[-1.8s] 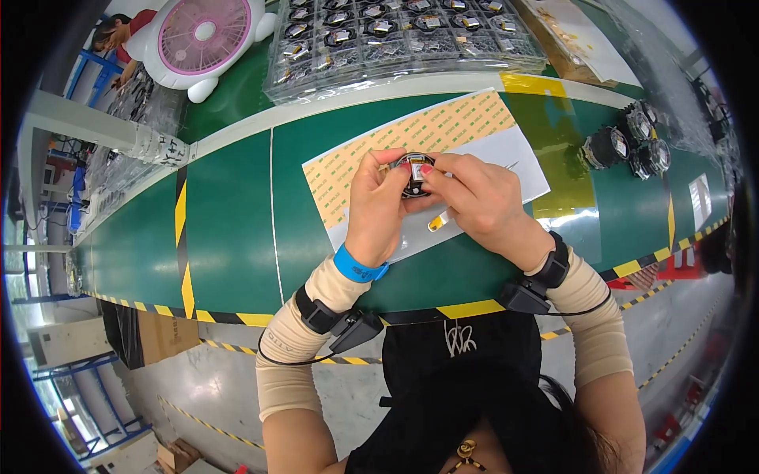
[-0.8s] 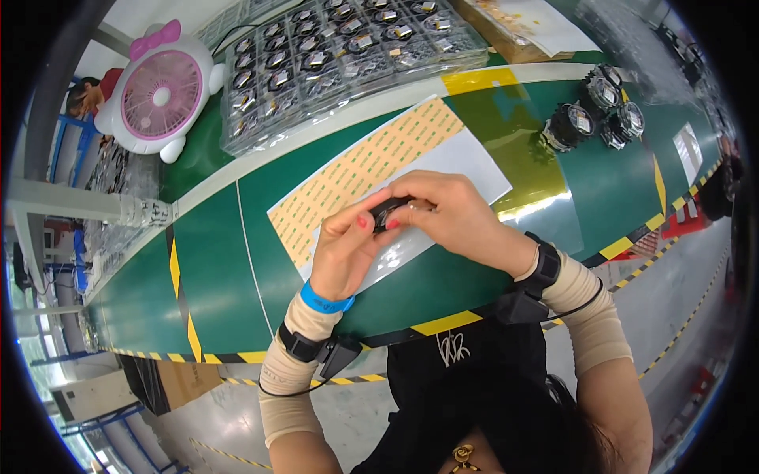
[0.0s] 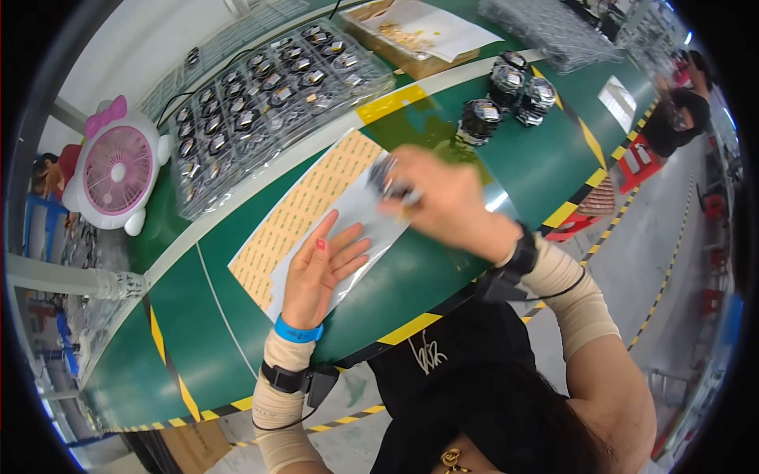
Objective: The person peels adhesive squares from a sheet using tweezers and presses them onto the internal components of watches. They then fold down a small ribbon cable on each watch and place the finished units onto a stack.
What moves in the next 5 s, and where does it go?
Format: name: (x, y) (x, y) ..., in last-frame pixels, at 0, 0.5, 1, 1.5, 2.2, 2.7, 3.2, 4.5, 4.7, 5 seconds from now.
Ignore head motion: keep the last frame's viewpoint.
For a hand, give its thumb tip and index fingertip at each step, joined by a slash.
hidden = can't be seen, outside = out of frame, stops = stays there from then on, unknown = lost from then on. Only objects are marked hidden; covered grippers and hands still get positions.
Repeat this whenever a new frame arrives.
black watch case with battery: (389, 180) (487, 113) (483, 108) (505, 88) hidden hidden hidden hidden hidden hidden
silver-rimmed watch case with battery: hidden hidden hidden hidden hidden (189, 166) (189, 166) (196, 172) (201, 181) (205, 182)
metal tweezers with yellow end: (413, 199) (473, 178) (507, 167) hidden hidden (335, 221) (342, 196) (349, 200) (347, 200) (342, 202)
sheet of adhesive squares: (326, 219) (326, 219) (326, 219) (326, 219) (328, 235) (367, 230) (361, 229) stops
stack of black watch cases: (477, 123) (477, 123) (479, 123) (501, 99) stops
left hand: (318, 238)/(339, 217) (334, 242)/(350, 225) (337, 244)/(350, 227) unknown
right hand: (392, 202)/(395, 176) (481, 130)/(492, 110) (455, 168)/(458, 155) (469, 126)/(472, 114) (398, 127)/(384, 139) (329, 217)/(325, 221) (347, 178)/(336, 184) (349, 179)/(340, 188) stops

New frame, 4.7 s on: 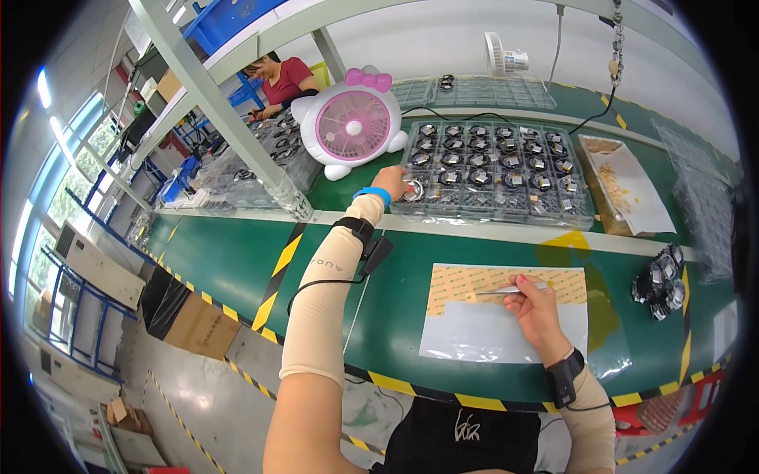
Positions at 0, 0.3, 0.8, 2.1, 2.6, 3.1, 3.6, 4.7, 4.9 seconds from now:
silver-rimmed watch case with battery: (413, 190) (416, 194) (456, 212) (477, 289) (475, 299) (472, 287) (472, 288) stops
metal tweezers with yellow end: (512, 289) (509, 288) (502, 302) (501, 313) (505, 317) (530, 279) (522, 296) (526, 281) (622, 227)
small tan adhesive square: (471, 295) (468, 296) (465, 324) (470, 344) (474, 350) (483, 284) (470, 293) (473, 285) hidden
left hand: (410, 187)/(407, 176) (417, 195)/(411, 185) (458, 211)/(451, 209) (480, 287)/(488, 275) (475, 298)/(488, 288) (468, 273)/(487, 271) (471, 289)/(486, 279) (470, 277)/(491, 283) (468, 276)/(488, 279)
right hand: (523, 277)/(513, 278) (522, 277)/(511, 278) (514, 285)/(500, 284) (504, 295)/(498, 302) (507, 296)/(502, 301) (539, 270)/(529, 268) (517, 290)/(510, 284) (538, 272)/(525, 269) (627, 222)/(619, 212)

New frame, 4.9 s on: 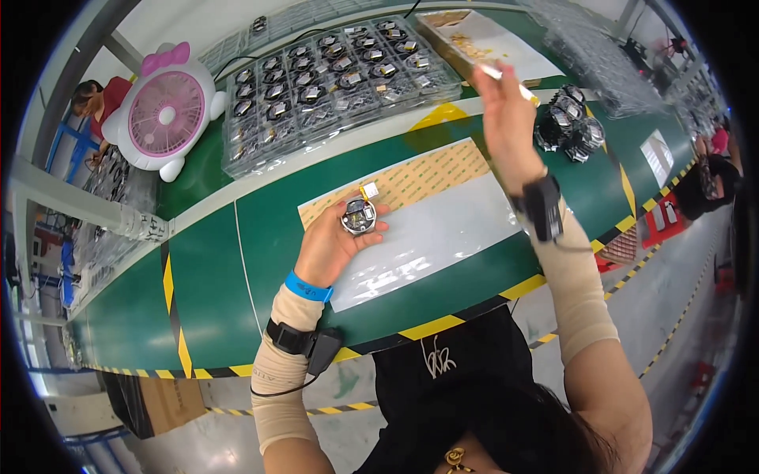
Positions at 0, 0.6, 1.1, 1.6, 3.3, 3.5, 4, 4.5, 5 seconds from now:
silver-rimmed watch case with battery: (358, 216) (368, 212) (367, 220) (365, 215) (380, 207) (393, 214) (382, 218) (407, 153) (464, 126)
metal tweezers with yellow end: (503, 79) hidden hidden (403, 233) (397, 203) (397, 208) (398, 222) (421, 212) (441, 204)
left hand: (343, 201)/(368, 193) (351, 198)/(375, 188) (364, 208)/(371, 199) (357, 204)/(363, 196) (359, 208)/(377, 190) (371, 220)/(387, 200) (361, 226)/(371, 202) (342, 206)/(351, 185) (296, 222)/(309, 211)
right hand: (507, 72)/(493, 66) (446, 131)/(436, 109) (399, 214)/(371, 197) (399, 214)/(375, 199) (389, 218)/(382, 201) (397, 223)/(391, 209) (391, 221)/(388, 211) (422, 161)/(420, 146) (463, 139)/(465, 126)

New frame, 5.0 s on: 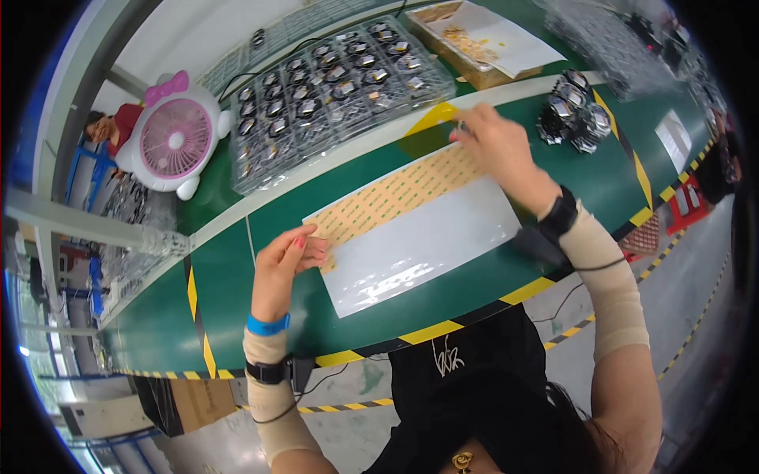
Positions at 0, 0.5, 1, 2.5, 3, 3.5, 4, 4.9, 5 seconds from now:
black watch case with battery: (276, 127) (268, 129) (347, 146) (357, 249) (361, 249) (354, 249) (303, 218) (327, 233) (325, 232)
metal tweezers with yellow end: (439, 209) (458, 199) (446, 216) (394, 262) (394, 263) (391, 228) (370, 234) (384, 204) (382, 211)
small tan adhesive square: hidden hidden hidden hidden hidden hidden (325, 260) (334, 235) (339, 231)
left hand: (298, 235)/(312, 224) (274, 131)/(269, 128) (344, 140)/(345, 140) (345, 217)/(383, 223) (348, 218)/(385, 233) (331, 211)/(373, 230) (287, 201)/(318, 200) (328, 218)/(348, 208) (332, 224)/(347, 209)
right hand: (461, 139)/(462, 125) (435, 203)/(431, 194) (426, 206)/(415, 187) (388, 260)/(376, 242) (390, 260)/(378, 246) (391, 218)/(391, 213) (363, 232)/(359, 236) (377, 206)/(371, 200) (376, 213)/(369, 205)

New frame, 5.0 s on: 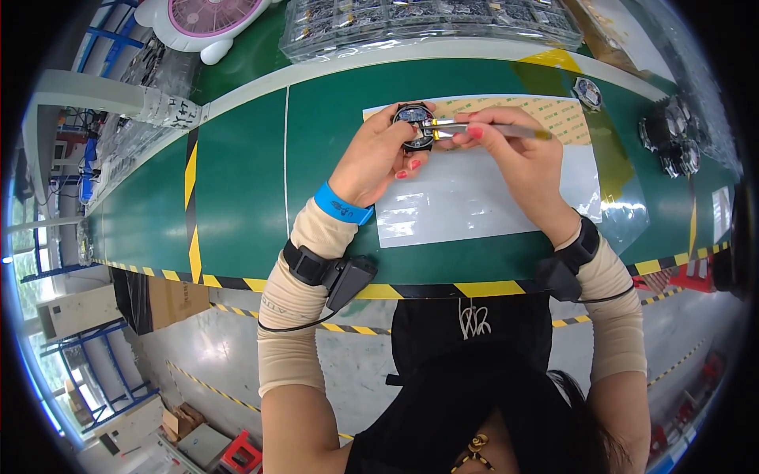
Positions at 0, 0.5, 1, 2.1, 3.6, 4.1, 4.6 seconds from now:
metal tweezers with yellow end: (491, 129) (490, 144) (488, 135) (633, 54) hidden hidden hidden
left hand: (410, 123)/(432, 111) (401, 112)/(429, 110) (390, 104)/(429, 106) (397, 108)/(430, 107) (396, 107)/(429, 106) (405, 111)/(436, 109) (397, 105)/(430, 105)
right hand: (483, 128)/(476, 116) (479, 146)/(473, 132) (480, 138)/(467, 121) (643, 48)/(636, 43) (533, 1)/(533, 1) (500, 14)/(506, 15) outside

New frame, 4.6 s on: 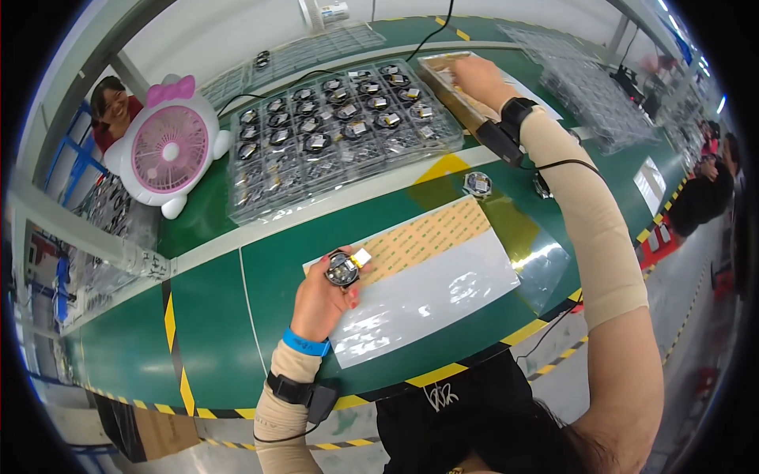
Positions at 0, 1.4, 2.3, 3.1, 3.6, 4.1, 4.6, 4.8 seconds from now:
metal tweezers with yellow end: hidden hidden hidden (464, 131) (460, 124) (464, 122) (458, 152) (455, 170)
cardboard scrap box with white paper: (474, 95) (474, 95) (479, 100) (487, 93) (487, 93) (487, 93) (484, 96) (490, 103)
right hand: (459, 77)/(459, 75) (447, 105)/(441, 98) (445, 78)/(438, 70) (468, 133)/(469, 136) (465, 126)/(465, 129) (468, 129)/(467, 128) (479, 122)/(489, 108) (462, 121)/(476, 114)

